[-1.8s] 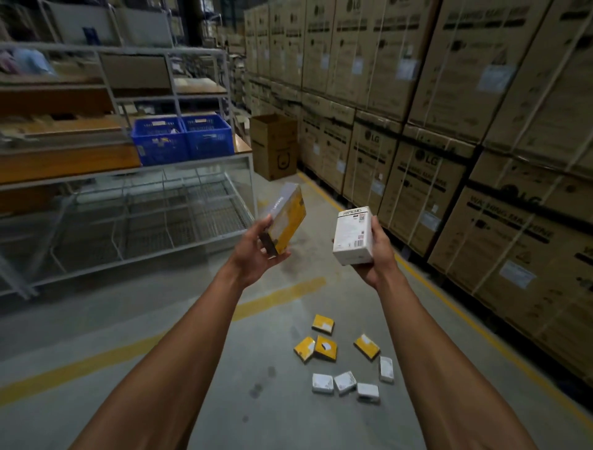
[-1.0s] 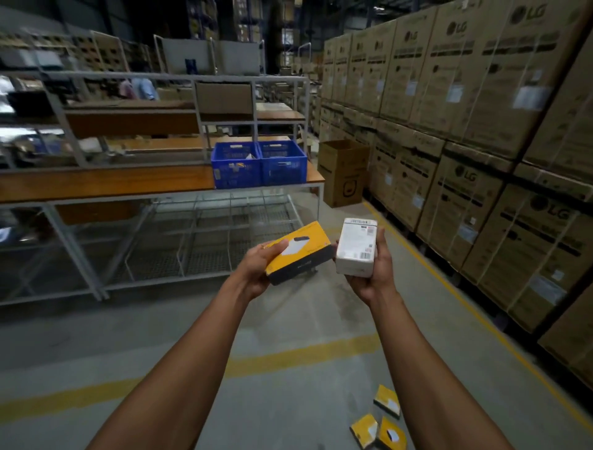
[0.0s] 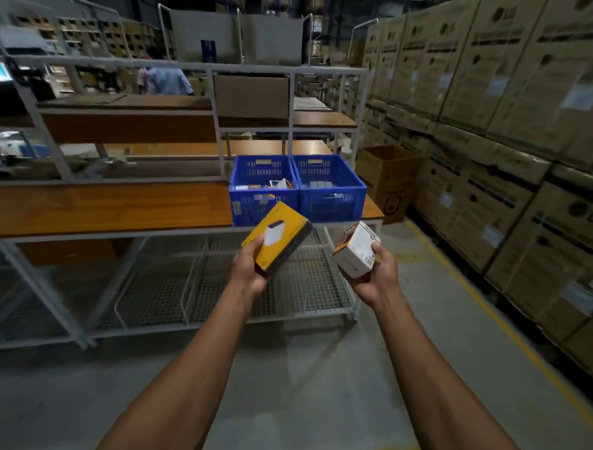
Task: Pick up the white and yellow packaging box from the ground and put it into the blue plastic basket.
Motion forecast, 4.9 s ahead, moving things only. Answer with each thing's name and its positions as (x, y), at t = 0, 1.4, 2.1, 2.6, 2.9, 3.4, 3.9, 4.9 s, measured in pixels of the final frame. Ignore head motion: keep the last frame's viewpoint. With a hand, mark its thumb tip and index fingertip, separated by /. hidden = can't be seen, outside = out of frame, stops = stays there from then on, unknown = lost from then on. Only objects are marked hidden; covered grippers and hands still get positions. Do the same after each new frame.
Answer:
yellow and grey flat box: (277, 238) (232, 184) (328, 175) (312, 176) (312, 176) (312, 176) hidden hidden
white charger box: (356, 250) (269, 180) (283, 191) (283, 191) (283, 191) (283, 191) hidden hidden
left hand: (265, 239)/(268, 239) (235, 165)/(236, 172) (312, 158)/(310, 162) (322, 167)/(323, 168) (332, 170)/(334, 170) (365, 220)/(369, 219) (443, 353)/(452, 354) unknown
right hand: (371, 247)/(358, 244) (276, 174)/(275, 174) (335, 165)/(332, 167) (343, 177)/(343, 177) (350, 178)/(348, 175) (383, 230)/(383, 225) (472, 399)/(478, 392) unknown

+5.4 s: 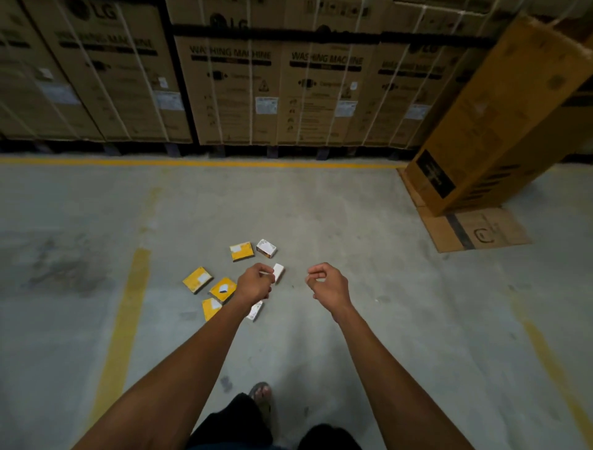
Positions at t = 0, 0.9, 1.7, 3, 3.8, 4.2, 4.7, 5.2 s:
white charger box: (255, 311) (255, 311) (255, 311) (264, 280) (258, 235) (168, 247) outside outside
white charger box: (278, 273) (278, 273) (278, 273) (282, 267) (287, 206) (216, 209) (64, 227) outside
left hand: (270, 280)/(272, 276) (278, 235)/(273, 231) (260, 283)/(254, 280) (265, 278)/(255, 271) (260, 224)/(248, 220) (174, 242)/(145, 245) outside outside
right hand: (308, 281)/(308, 275) (307, 225)/(304, 219) (280, 272)/(278, 266) (283, 257)/(279, 253) (299, 180)/(284, 181) (221, 180)/(203, 198) (55, 190)/(29, 218) outside

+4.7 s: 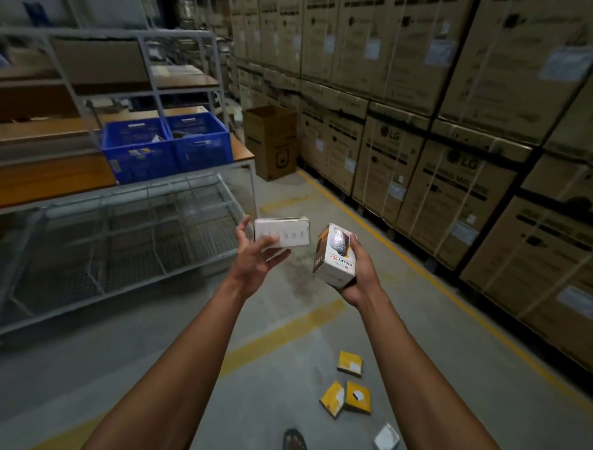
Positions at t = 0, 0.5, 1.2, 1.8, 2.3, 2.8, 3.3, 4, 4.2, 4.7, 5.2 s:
white charger box: (282, 232) (246, 186) (188, 155) (157, 134) (127, 138) (134, 142) (134, 142) hidden hidden hidden hidden
white charger box: (335, 255) (285, 189) (230, 152) (197, 123) (150, 130) (150, 152) (150, 152) hidden hidden hidden hidden
left hand: (279, 243)/(257, 220) (240, 175)/(231, 173) (185, 144)/(183, 148) (155, 123)/(147, 126) (128, 121)/(128, 125) (127, 126)/(127, 126) (174, 123)/(175, 122) (252, 190)/(252, 189) (276, 226)/(276, 224) (334, 328)/(337, 330) (469, 407)/(474, 408)
right hand: (350, 238)/(330, 241) (291, 168)/(279, 172) (231, 139)/(229, 141) (194, 116)/(194, 117) (153, 116)/(160, 120) (151, 126)/(147, 126) (189, 127)/(186, 125) (260, 198)/(262, 196) (282, 240)/(285, 236) (332, 357)/(340, 356) (476, 431)/(488, 430)

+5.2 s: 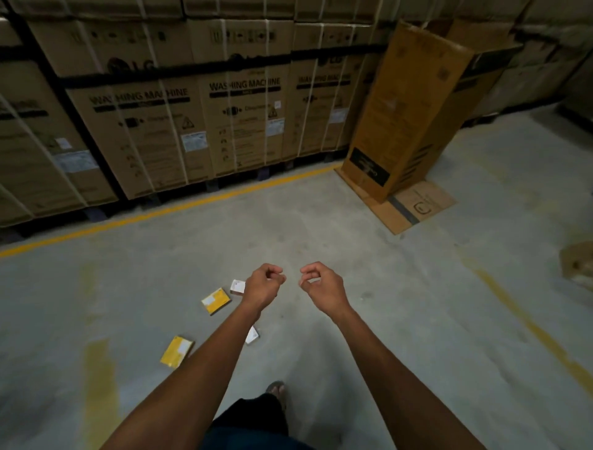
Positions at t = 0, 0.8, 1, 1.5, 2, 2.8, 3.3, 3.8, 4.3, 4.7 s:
white charger box: (252, 335) (252, 335) (252, 335) (252, 335) (252, 335) (252, 335) (252, 335) (247, 328) (255, 292) (272, 241)
white charger box: (238, 287) (238, 287) (238, 287) (238, 287) (238, 287) (238, 287) (238, 287) (238, 288) (253, 269) (268, 220)
left hand: (282, 278)/(282, 274) (265, 206)/(261, 206) (268, 209)/(262, 209) (291, 234)/(277, 237) (298, 217)/(283, 221) (256, 277)/(243, 282) (254, 312)/(240, 318) (255, 327)/(238, 331) (259, 286)/(248, 303) (272, 237)/(264, 250)
right hand: (301, 284)/(301, 275) (282, 198)/(277, 192) (283, 199)/(279, 193) (301, 213)/(295, 207) (303, 195)/(291, 187) (262, 259)/(253, 253) (251, 287)/(244, 279) (246, 294)/(236, 289) (256, 262)/(249, 263) (277, 204)/(271, 215)

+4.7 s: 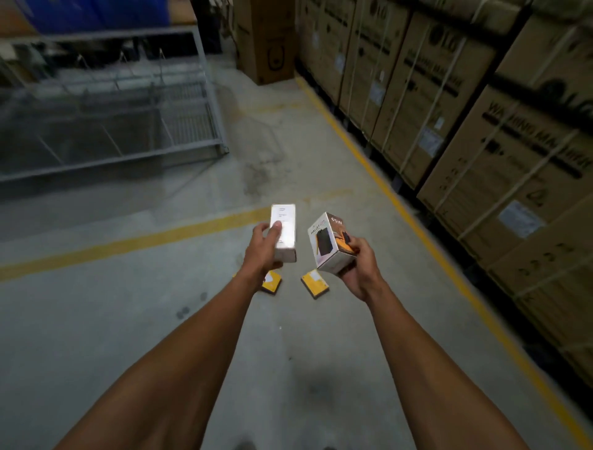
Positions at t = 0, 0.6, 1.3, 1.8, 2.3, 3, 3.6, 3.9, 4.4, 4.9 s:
white charger box: (283, 232) (193, 117) (85, 68) outside outside outside outside outside outside outside
white charger box: (331, 243) (304, 128) (200, 80) (107, 17) (66, 4) outside outside outside outside outside
left hand: (279, 222)/(274, 226) (157, 105)/(198, 122) (62, 62)/(101, 72) outside/(12, 13) outside/(10, 21) outside outside outside outside outside
right hand: (351, 245)/(331, 239) (328, 140)/(297, 133) (205, 64)/(204, 81) (120, 8)/(111, 14) (70, 8)/(68, 8) outside outside outside outside outside

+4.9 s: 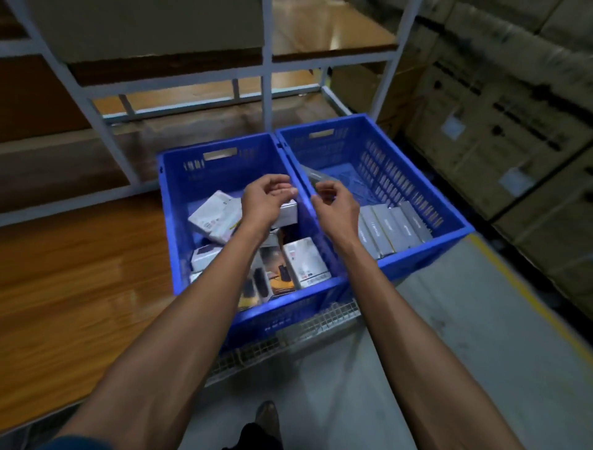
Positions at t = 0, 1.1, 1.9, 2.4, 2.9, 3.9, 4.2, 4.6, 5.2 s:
left hand: (296, 197)/(289, 184) outside unknown
right hand: (316, 199)/(318, 190) outside unknown

